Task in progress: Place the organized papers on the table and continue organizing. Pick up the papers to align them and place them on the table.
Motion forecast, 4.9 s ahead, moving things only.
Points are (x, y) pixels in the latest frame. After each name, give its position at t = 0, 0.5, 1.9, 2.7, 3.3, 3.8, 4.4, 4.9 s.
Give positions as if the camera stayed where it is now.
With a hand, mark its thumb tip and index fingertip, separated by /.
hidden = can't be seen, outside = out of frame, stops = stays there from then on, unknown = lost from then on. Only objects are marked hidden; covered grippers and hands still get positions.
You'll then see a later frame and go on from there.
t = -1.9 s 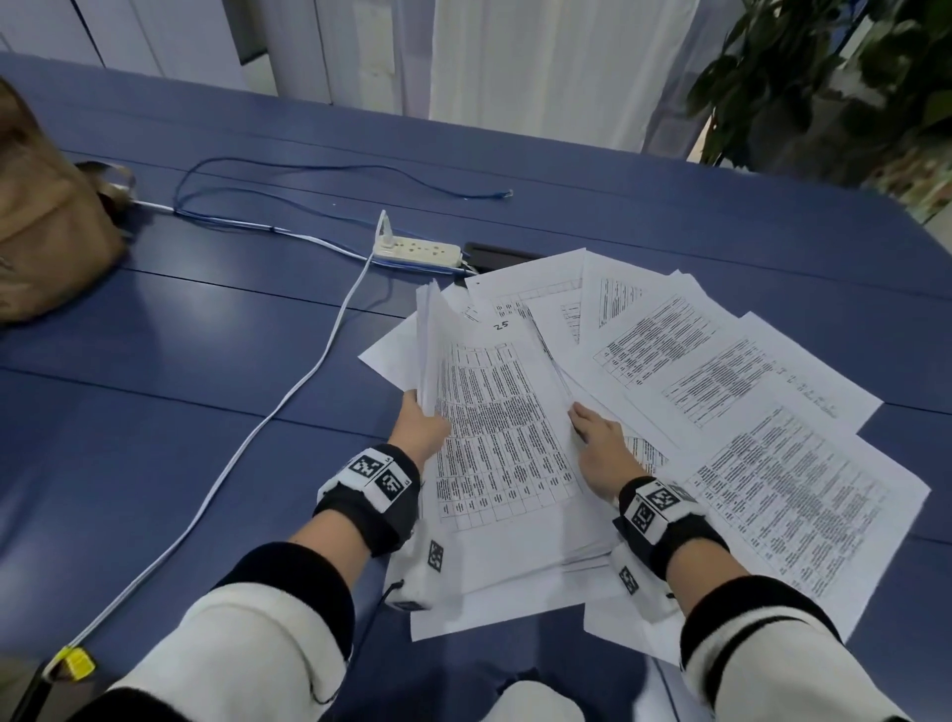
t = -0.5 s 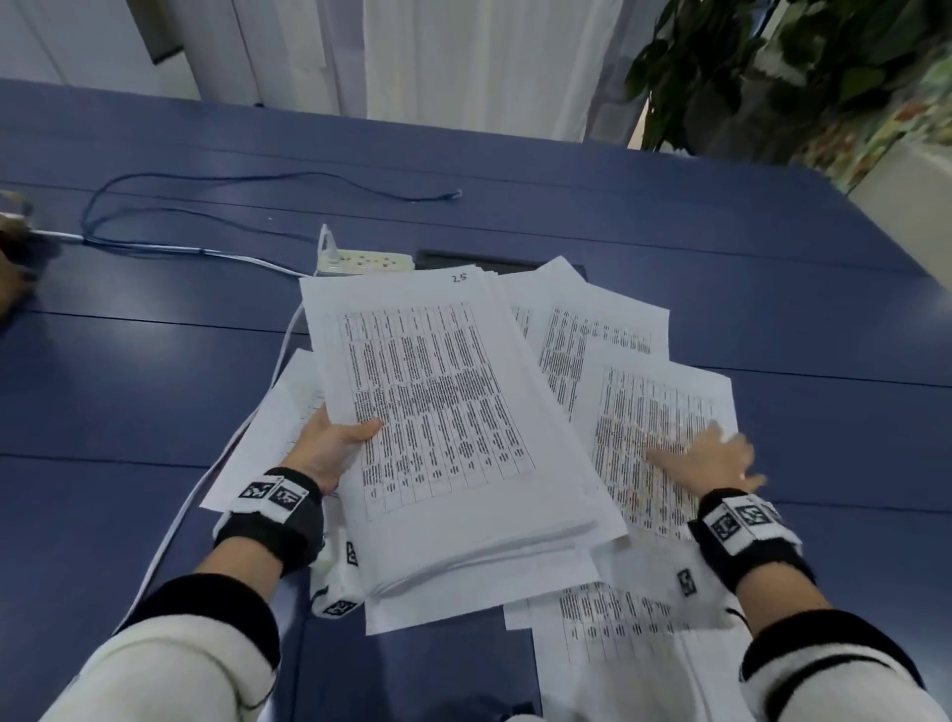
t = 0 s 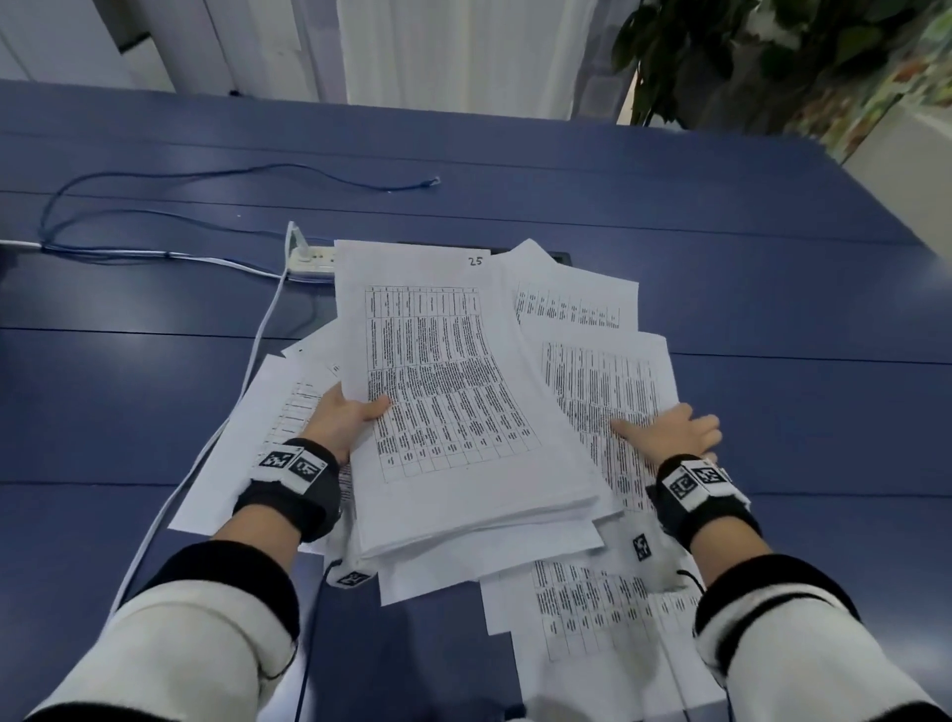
stack of printed papers: (451, 395) (470, 405) (521, 419) (513, 418) (504, 429) (564, 163) (564, 291) (557, 281)
fanned printed sheets: (602, 384) (587, 364) (568, 251) hidden hidden hidden hidden hidden
left hand: (387, 405)/(386, 387) (411, 409)/(414, 395) (490, 381)/(474, 384) (468, 378)/(457, 371) (466, 413)/(412, 390) (452, 242)/(431, 171) (504, 213)/(453, 154) (495, 298)/(466, 279)
right hand: (609, 421)/(675, 417) (585, 403)/(641, 397) (622, 374)/(620, 369) (604, 353)/(580, 373) (562, 416)/(564, 396) (649, 238)/(667, 208) (641, 237)/(654, 209) (614, 290)/(626, 276)

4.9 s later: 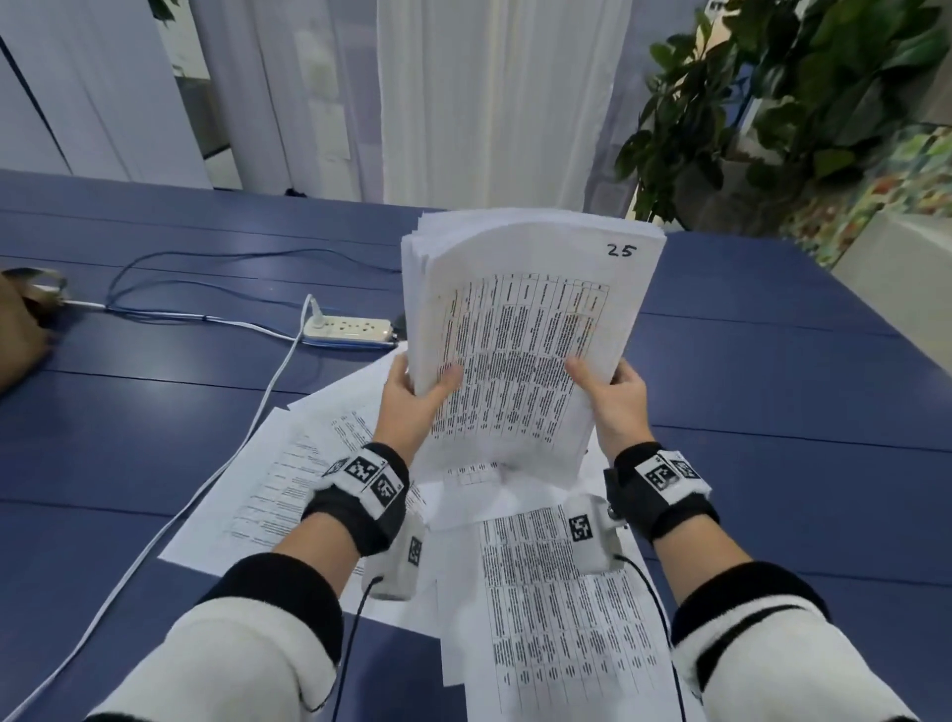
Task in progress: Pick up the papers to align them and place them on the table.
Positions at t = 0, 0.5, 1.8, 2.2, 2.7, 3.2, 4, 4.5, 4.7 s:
stack of printed papers: (513, 350) (516, 354) (508, 311) (500, 309) (496, 459) (537, 426) (556, 408) stops
bunch of loose printed sheets: (305, 476) (305, 476) (305, 476) (305, 476) (305, 476) (348, 474) (405, 477) (417, 482) (420, 477)
left hand: (458, 361)/(437, 345) (462, 335)/(432, 303) (463, 363)/(453, 352) (460, 387)/(447, 374) (431, 483)/(426, 486) (393, 453)/(377, 431) (422, 438)/(378, 410) (436, 423)/(398, 403) (431, 419)/(415, 397)
right hand: (563, 359)/(575, 348) (573, 351)/(590, 331) (547, 366)/(560, 355) (547, 380)/(555, 365) (548, 474)/(567, 463) (588, 464)/(588, 451) (586, 451)/(586, 442) stops

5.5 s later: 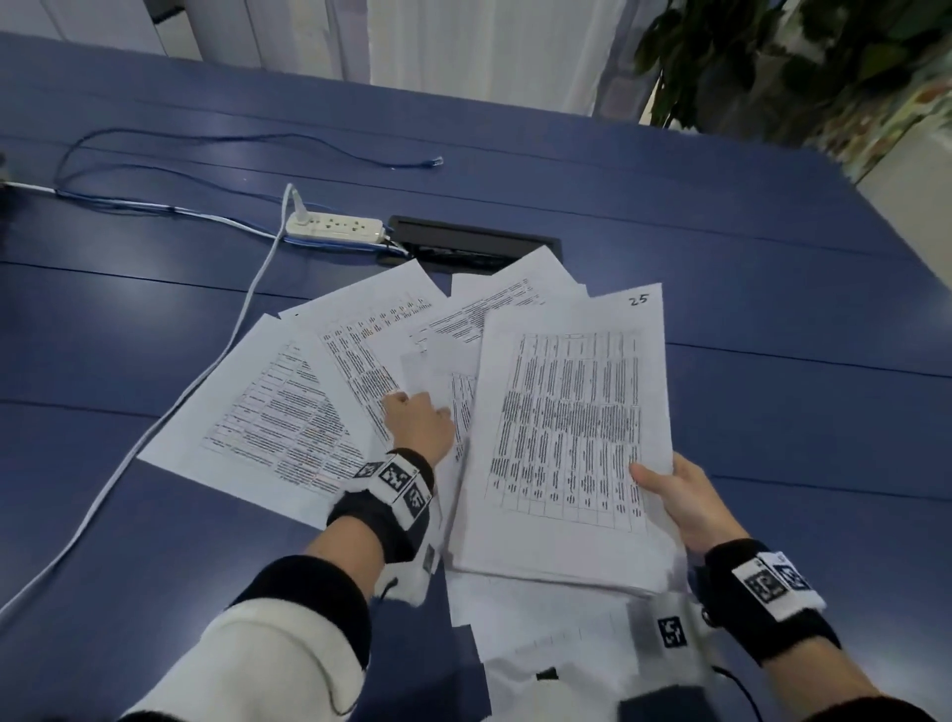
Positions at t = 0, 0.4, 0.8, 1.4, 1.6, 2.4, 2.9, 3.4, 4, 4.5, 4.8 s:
stack of printed papers: (568, 436) (554, 443) (572, 357) (564, 359) (589, 361) (552, 433) (544, 397) (566, 349) (552, 373) (567, 352) (578, 382)
bunch of loose printed sheets: (372, 395) (366, 387) (423, 386) (434, 379) (431, 399) (356, 413) (380, 415) (421, 441) (431, 458) (429, 448) (473, 512)
left hand: (440, 405)/(425, 404) (437, 397)/(441, 409) (450, 343)/(442, 334) (462, 331)/(440, 300) (446, 350)/(422, 324) (413, 448)/(408, 418) (402, 433)/(354, 373) (391, 399)/(332, 346) (405, 389)/(362, 355) (406, 386)/(385, 358) (471, 442)/(456, 399)
right hand: (629, 468)/(621, 451) (611, 461)/(615, 456) (624, 400)/(624, 382) (609, 394)/(608, 381) (635, 400)/(633, 388) (609, 445)/(609, 439) (605, 419)/(602, 409) (616, 376)/(616, 368) (611, 396)/(607, 389) (624, 384)/(615, 378) (630, 405)/(620, 401)

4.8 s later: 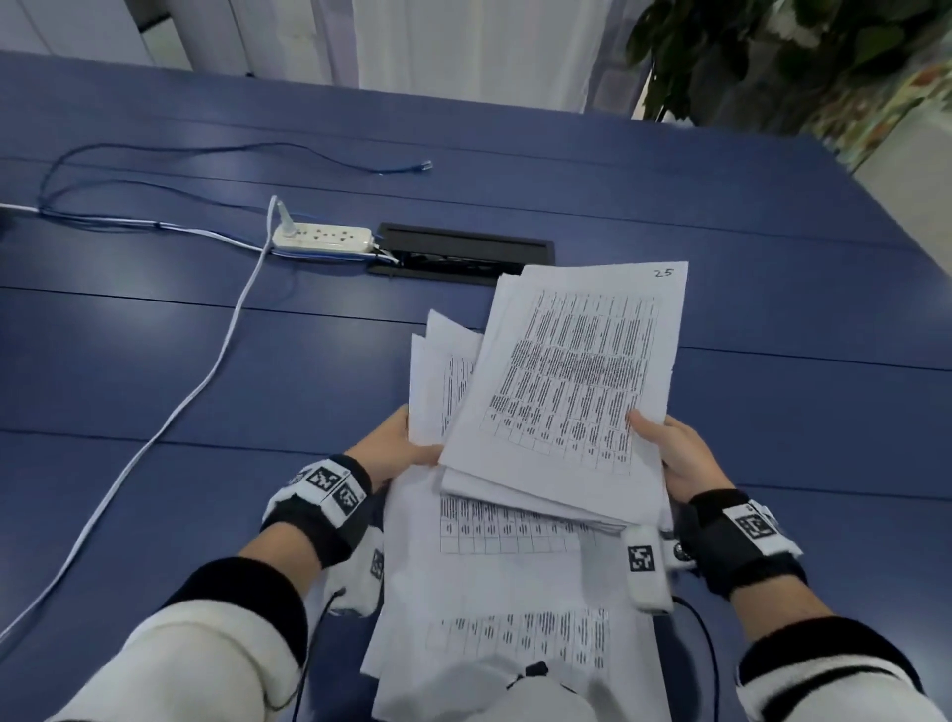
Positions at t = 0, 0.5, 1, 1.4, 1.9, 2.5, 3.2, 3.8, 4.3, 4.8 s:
stack of printed papers: (573, 390) (558, 411) (533, 409) (531, 410) (592, 383) (609, 334) (499, 416) (516, 395) (534, 190) (545, 180)
bunch of loose printed sheets: (469, 529) (464, 563) (457, 556) (407, 468) (395, 379) (440, 320) hidden hidden hidden hidden
left hand: (464, 457)/(449, 412) (440, 454)/(432, 441) (434, 436)/(408, 429) (384, 399)/(385, 398) (319, 358)/(319, 352) (370, 289)/(369, 279) (423, 405)/(413, 374) (453, 379)/(416, 377) (436, 235)/(408, 214) (465, 207)/(432, 169)
right hand: (627, 413)/(617, 408) (618, 442)/(603, 436) (592, 430)/(580, 425) (593, 425)/(588, 420) (653, 412)/(647, 401) (626, 386)/(622, 382) (583, 420)/(572, 411) (584, 410)/(588, 384) (613, 267)/(621, 231) (614, 245)/(633, 219)

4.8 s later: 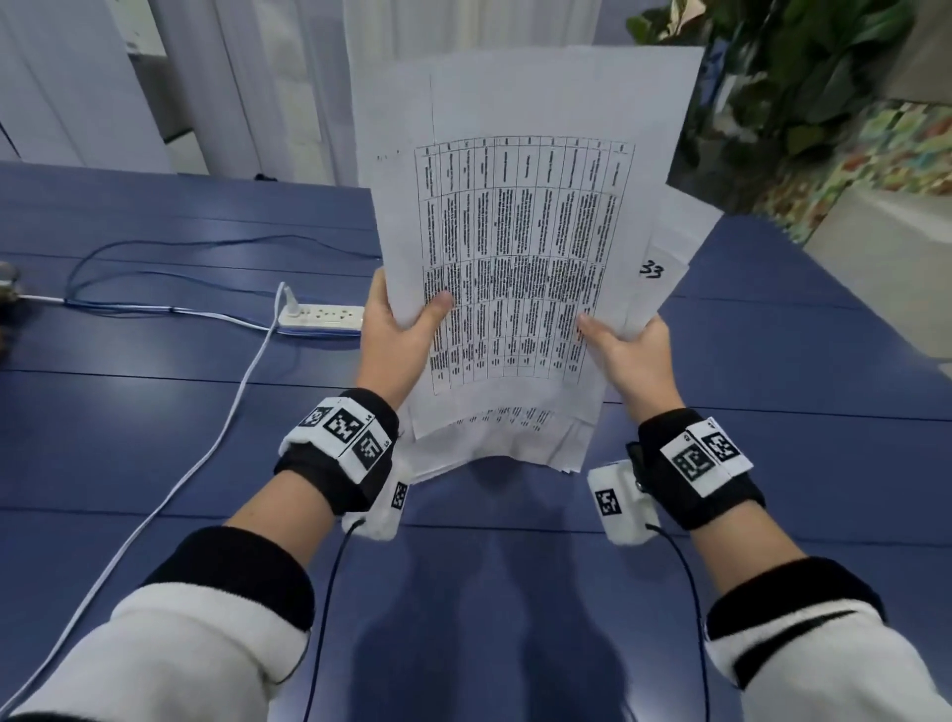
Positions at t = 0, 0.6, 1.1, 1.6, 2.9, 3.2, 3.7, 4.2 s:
stack of printed papers: (516, 268) (520, 291) (521, 332) (521, 339) (520, 344) (521, 324) (510, 336) (513, 338)
left hand: (449, 292)/(421, 263) (456, 230)/(396, 191) (461, 305)/(438, 273) (454, 192)/(450, 204) (447, 272)/(396, 232) (457, 300)/(438, 277) (447, 348)/(430, 330) (446, 359)/(441, 345)
right hand: (579, 318)/(595, 296) (605, 249)/(626, 228) (573, 320)/(588, 300) (588, 292)/(630, 255) (591, 303)/(632, 260) (567, 322)/(583, 300) (547, 367)/(564, 347) (543, 378)/(565, 370)

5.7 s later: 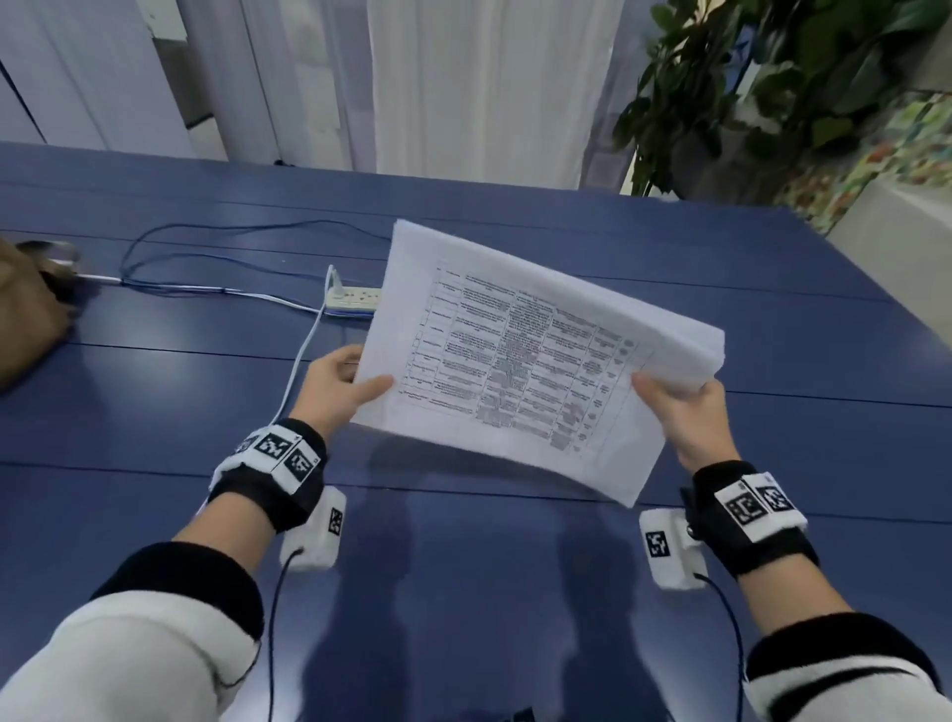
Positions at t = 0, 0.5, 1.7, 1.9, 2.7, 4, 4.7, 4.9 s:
stack of printed papers: (524, 360) (486, 380) (481, 371) (485, 372) (488, 376) (475, 376) (476, 369) (476, 367)
left hand: (391, 379)/(382, 353) (389, 340)/(370, 315) (375, 291)/(361, 280) (395, 340)/(369, 309) (400, 340)/(391, 313) (388, 340)/(377, 321) (392, 343)/(383, 325) (393, 341)/(386, 320)
right hand: (634, 376)/(638, 359) (593, 364)/(613, 350) (638, 330)/(633, 322) (621, 338)/(631, 324) (612, 330)/(655, 290) (578, 337)/(582, 320) (598, 340)/(610, 328) (597, 340)/(611, 321)

